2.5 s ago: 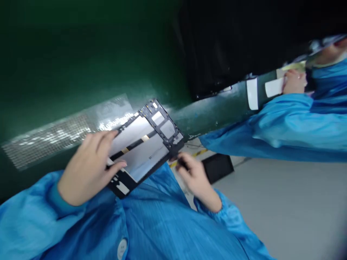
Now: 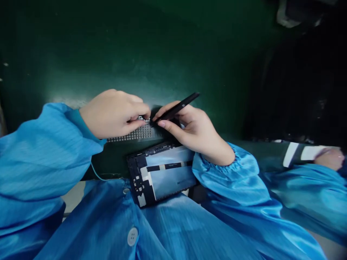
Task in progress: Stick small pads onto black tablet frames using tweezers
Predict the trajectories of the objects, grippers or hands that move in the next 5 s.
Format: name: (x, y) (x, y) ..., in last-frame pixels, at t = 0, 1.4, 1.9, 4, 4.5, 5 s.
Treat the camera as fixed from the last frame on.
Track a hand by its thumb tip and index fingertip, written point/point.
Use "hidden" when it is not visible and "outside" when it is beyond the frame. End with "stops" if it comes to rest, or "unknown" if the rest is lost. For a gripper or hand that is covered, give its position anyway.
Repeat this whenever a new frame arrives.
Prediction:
black tweezers: (177, 108) (180, 113) (199, 137) (232, 145) (183, 117) (235, 150)
right hand: (157, 124)/(154, 120) (157, 126)/(157, 121) (170, 139)/(173, 134) (190, 142)/(194, 136) (159, 130)/(158, 127) (208, 143)/(213, 141)

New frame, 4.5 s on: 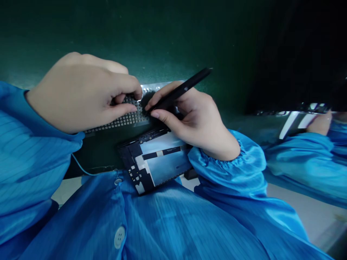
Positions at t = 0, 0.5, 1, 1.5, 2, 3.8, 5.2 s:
black tweezers: (180, 90) (244, 128) (246, 100) (181, 101) (261, 171) hidden (201, 41)
black tablet frame: (162, 156) (162, 156) (162, 156) (162, 156) (173, 146) outside hidden
left hand: (132, 102)/(128, 97) (138, 99)/(132, 94) (143, 101)/(136, 96) (149, 105)/(133, 95) (177, 171)/(151, 136) (147, 64)/(135, 39) (131, 100)/(128, 103)
right hand: (149, 111)/(149, 108) (211, 123)/(217, 120) (182, 116)/(185, 110) (150, 116)/(149, 114) (237, 162)/(237, 162) unknown

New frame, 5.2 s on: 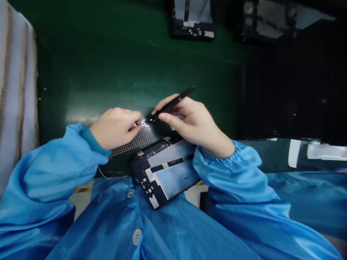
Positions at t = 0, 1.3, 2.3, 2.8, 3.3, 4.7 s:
black tweezers: (173, 103) (179, 163) (188, 130) (185, 158) (164, 108) (163, 107)
right hand: (157, 120)/(156, 113) (158, 164)/(159, 156) (168, 137)/(168, 132) (164, 154)/(163, 146) (147, 122)/(151, 118) (149, 124)/(150, 120)

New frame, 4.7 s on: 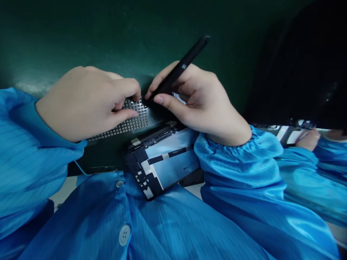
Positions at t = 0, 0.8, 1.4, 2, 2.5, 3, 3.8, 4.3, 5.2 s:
black tweezers: (178, 70) (252, 125) (179, 82) (281, 125) (259, 173) (247, 187) hidden hidden (175, 93)
black tablet frame: (170, 157) (170, 157) (170, 157) (170, 157) (177, 147) (172, 145) outside outside outside
left hand: (131, 113)/(126, 103) (137, 110)/(127, 96) (134, 110)/(129, 100) (150, 124)/(133, 108) (152, 166)/(156, 118) (158, 167)/(167, 123) (146, 67)/(136, 43) unknown
right hand: (150, 102)/(150, 96) (216, 121)/(219, 118) (149, 106)/(151, 99) (246, 128)/(249, 123) (231, 166)/(237, 165) (225, 177)/(222, 180) unknown

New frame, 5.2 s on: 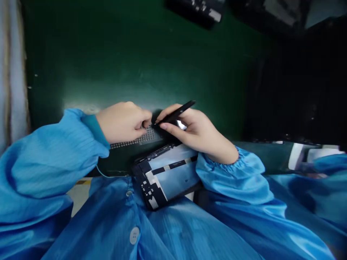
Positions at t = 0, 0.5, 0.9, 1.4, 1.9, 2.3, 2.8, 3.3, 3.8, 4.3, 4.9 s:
black tweezers: (176, 113) (174, 112) (183, 165) (184, 122) (178, 117) (192, 158) (196, 139) (176, 119) (227, 144) (209, 122) (181, 122)
left hand: (142, 130)/(141, 129) (140, 129)/(140, 128) (140, 127)/(138, 125) (141, 127)/(140, 124) (150, 125)/(142, 127) (143, 125)/(139, 127) (141, 124)/(139, 126) (148, 128)/(140, 128) stops
right hand: (159, 125)/(156, 119) (158, 125)/(157, 124) (165, 163)/(166, 158) (161, 135)/(161, 131) (154, 130)/(158, 125) (172, 156)/(174, 153) (165, 145)/(165, 138) (156, 134)/(157, 129) (200, 142)/(205, 139) (176, 136)/(180, 129) (160, 136)/(161, 132)

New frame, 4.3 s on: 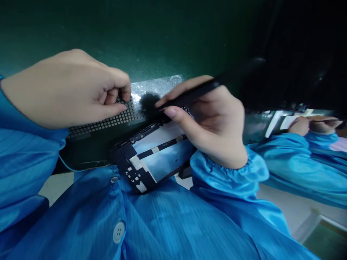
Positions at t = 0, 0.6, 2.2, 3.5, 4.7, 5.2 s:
black tweezers: (210, 85) (168, 90) (162, 90) (243, 113) (247, 76) (244, 75)
left hand: (125, 102)/(115, 102) (124, 104)/(117, 104) (119, 101)/(122, 95) unknown
right hand: (161, 111)/(167, 101) (139, 114)/(141, 109) (136, 111)/(135, 105) (209, 110)/(212, 111) (208, 90)/(210, 83) (206, 90)/(209, 86)

